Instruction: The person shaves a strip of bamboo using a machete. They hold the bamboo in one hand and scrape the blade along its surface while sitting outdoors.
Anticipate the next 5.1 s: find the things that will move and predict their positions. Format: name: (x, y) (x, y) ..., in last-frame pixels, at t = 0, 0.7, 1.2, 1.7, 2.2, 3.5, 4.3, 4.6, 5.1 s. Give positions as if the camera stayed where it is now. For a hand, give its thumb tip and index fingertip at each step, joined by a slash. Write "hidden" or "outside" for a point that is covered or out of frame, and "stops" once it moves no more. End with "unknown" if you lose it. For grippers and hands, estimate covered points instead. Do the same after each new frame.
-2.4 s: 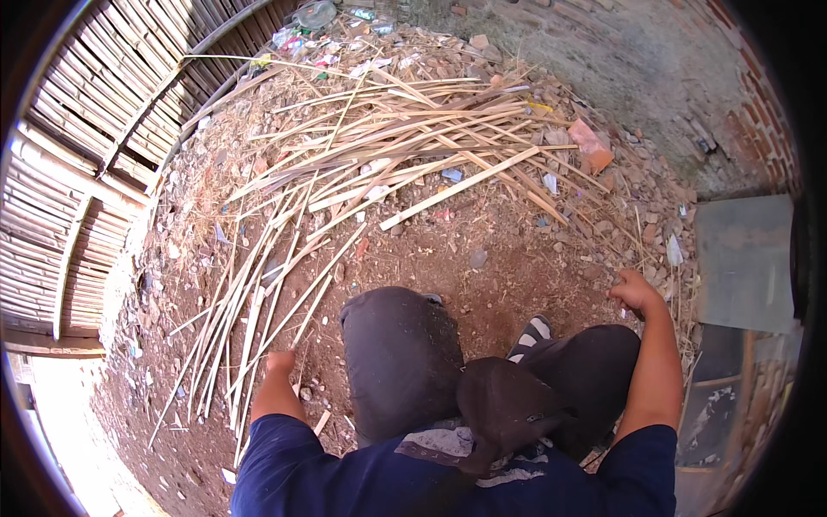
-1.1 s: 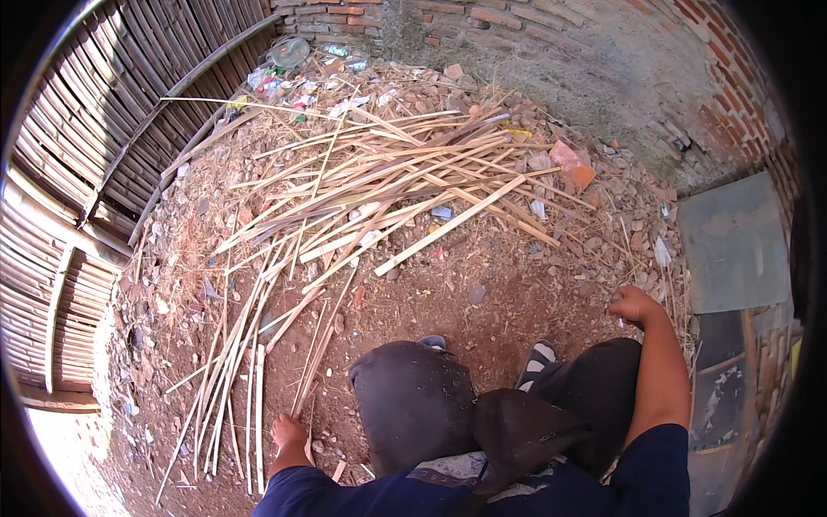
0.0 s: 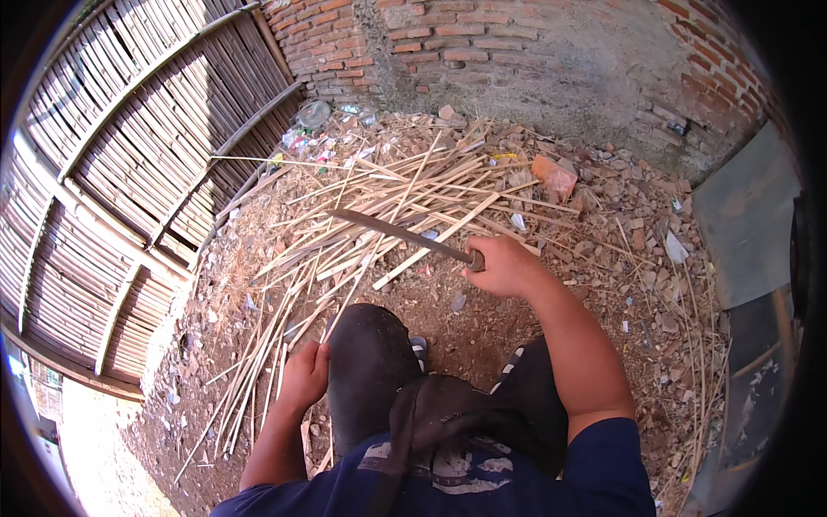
machete: (411, 237) (420, 252) (466, 217) (465, 224) (448, 238) (429, 245) (404, 310) (430, 244) (421, 251)
long thin bamboo strip: (381, 240) (407, 299) (404, 295) (405, 292) (407, 285) (433, 259) (442, 280) (424, 262) (428, 271)
left hand: (325, 347)/(320, 359) (323, 400)/(317, 409) (320, 397)/(315, 410) (322, 393)/(316, 403) (321, 390)/(313, 401) (374, 383)/(363, 387) (376, 381)/(361, 387) (362, 370)/(355, 379) (365, 377)/(353, 381)
right hand: (470, 276)/(473, 259) (475, 288)/(471, 276) (500, 265)/(500, 253) (499, 271)/(502, 251) (497, 279)/(497, 265) (480, 282)/(485, 269) (472, 316)/(475, 296) (479, 282)/(486, 265) (475, 284)/(480, 271)

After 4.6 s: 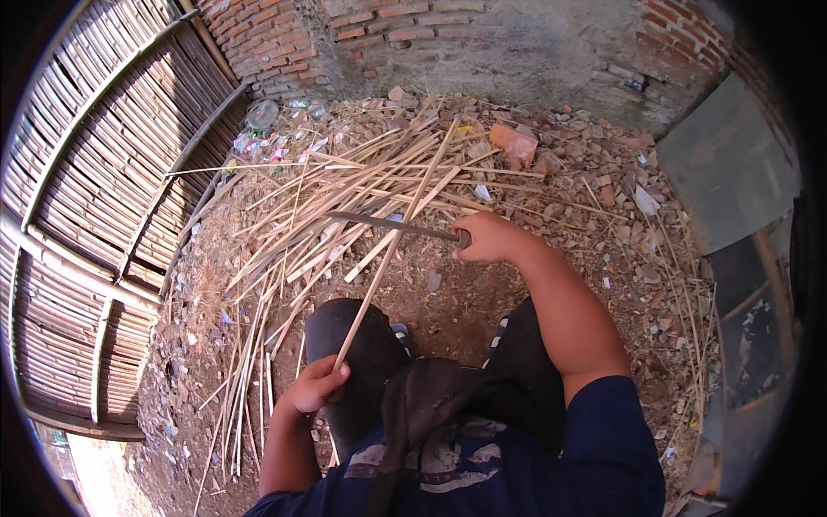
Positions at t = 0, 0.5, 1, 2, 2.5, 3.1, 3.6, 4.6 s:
machete: (398, 226) (390, 235) (387, 235) (399, 220) (381, 252) (351, 317) (361, 286) (366, 261)
long thin bamboo strip: (394, 246) (400, 255) (404, 246) (411, 216) (395, 237) (404, 236) (391, 253) (399, 249)
left hand: (349, 368)/(343, 378) (353, 375)/(342, 381) (345, 363)/(347, 376) (369, 328)/(376, 342) (385, 345)/(370, 344) (383, 351)/(370, 346) (384, 345)/(370, 338) (386, 347)/(375, 340)
right hand: (454, 258)/(459, 240) (451, 261)/(454, 247) (451, 264)/(456, 247) (455, 253)/(462, 239) (439, 278)/(440, 261) (417, 299)/(419, 284) (423, 286)/(424, 276) (427, 283)/(424, 272)

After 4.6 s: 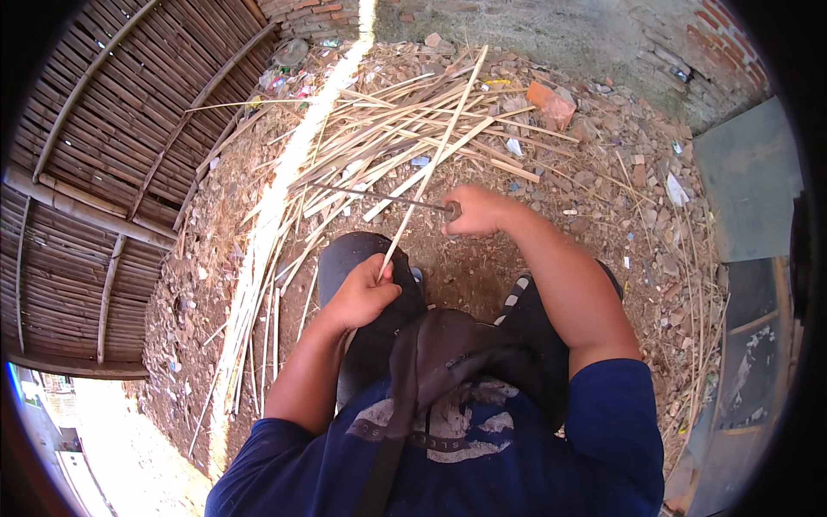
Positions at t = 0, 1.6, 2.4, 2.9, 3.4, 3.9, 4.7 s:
machete: (385, 198) (399, 177) (378, 250) (391, 213) (385, 224) (380, 240) (398, 175)
long thin bamboo strip: (421, 189) (421, 173) (429, 165) (434, 163) (434, 160) (431, 159) (427, 153)
right hand: (447, 227)/(445, 216) (465, 206)/(462, 194) (455, 227)/(454, 213) (469, 210)/(461, 198) (461, 218)/(468, 203) (457, 225)/(456, 213) (463, 204)/(465, 192)

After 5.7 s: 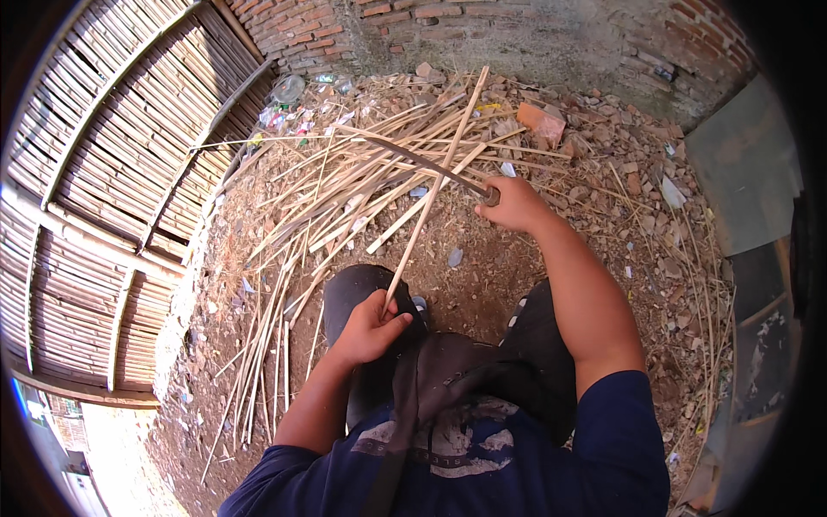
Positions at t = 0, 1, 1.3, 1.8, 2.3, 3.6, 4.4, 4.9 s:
machete: (426, 163) (437, 130) (450, 121) (457, 113) (464, 113) (413, 193) (409, 215) (391, 257)
long thin bamboo strip: (434, 191) (436, 182) (437, 183) (448, 186) (461, 190) (417, 222) (423, 236) (423, 238)
right hand: (479, 211)/(488, 197) (466, 199)/(478, 187) (471, 195)/(482, 192) (473, 190)/(484, 191) (477, 189)/(484, 191) (479, 226)/(481, 215) (476, 238)/(468, 230) (466, 245)/(462, 237)

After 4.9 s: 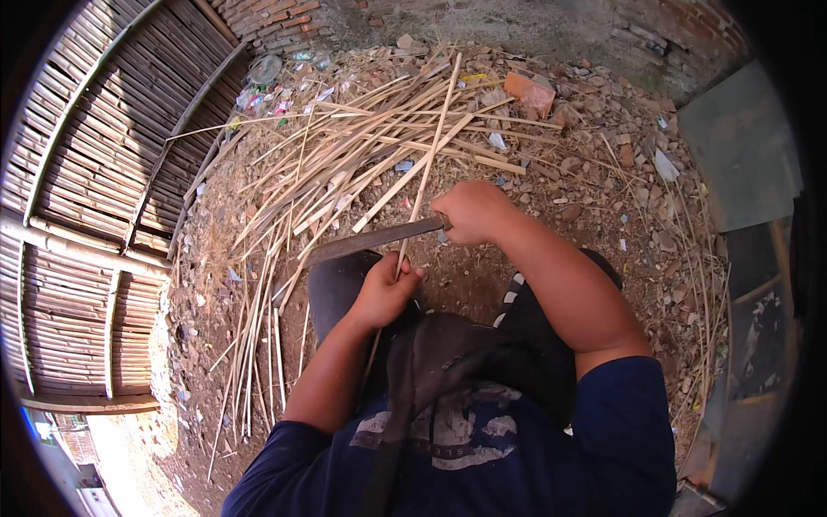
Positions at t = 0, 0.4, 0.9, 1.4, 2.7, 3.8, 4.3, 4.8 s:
machete: (380, 237) (379, 233) (396, 192) (415, 166) (394, 211) (393, 206) (382, 250) (395, 204)
left hand: (423, 271)/(407, 275) (421, 276)/(406, 276) (420, 277)/(405, 276) (418, 268)/(407, 275) (399, 253)/(407, 266) (427, 280)/(409, 278) stops
right hand: (460, 221)/(455, 212) (462, 212)/(456, 195) (471, 204)/(468, 192) (487, 194)/(483, 181) (471, 215)/(469, 202) (467, 227)/(459, 211) (454, 242)/(453, 228) (460, 226)/(453, 214)

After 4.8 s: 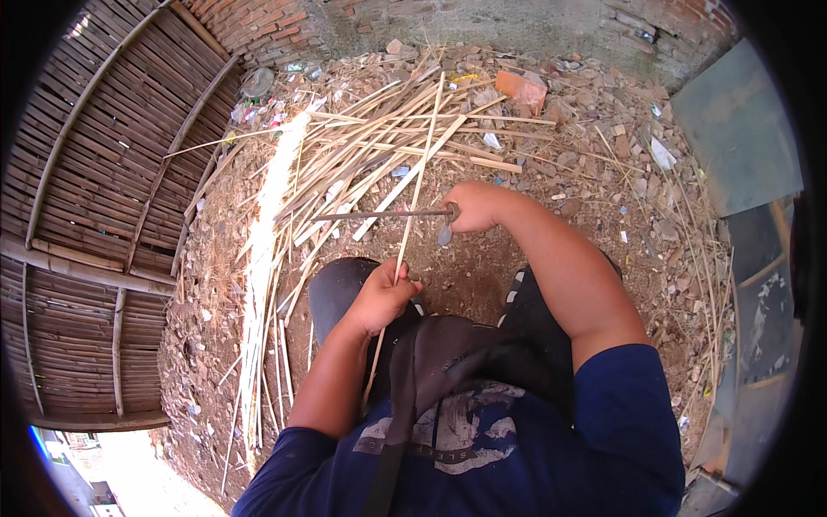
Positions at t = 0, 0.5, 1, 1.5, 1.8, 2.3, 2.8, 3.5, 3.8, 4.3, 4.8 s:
machete: (385, 215) (380, 190) (371, 232) (385, 183) (418, 107) (413, 97) (390, 218) (395, 205) (392, 214) (415, 183) (390, 200)
long thin bamboo strip: (408, 226) (405, 222) (412, 222) (415, 214) (436, 208) (443, 209) (412, 209) (414, 230) (412, 236) (424, 242) (413, 232)
left hand: (417, 287)/(401, 281) (416, 288)/(400, 282) (420, 292)/(404, 284) (419, 291)/(406, 286) (425, 302)/(417, 299) (441, 277)/(431, 265) (424, 238)/(416, 252) (441, 264)/(415, 259) (441, 263)/(413, 257) (449, 269)/(422, 264) (442, 262)/(415, 259)
right hand: (451, 231)/(443, 219) (450, 222)/(442, 206) (454, 219)/(446, 201) (454, 208)/(454, 190) (463, 180)/(464, 174) (453, 185)/(446, 176) (463, 219)/(466, 202) (467, 224)/(461, 200) (464, 231)/(454, 210) (474, 215)/(470, 196) (460, 224)/(452, 205)

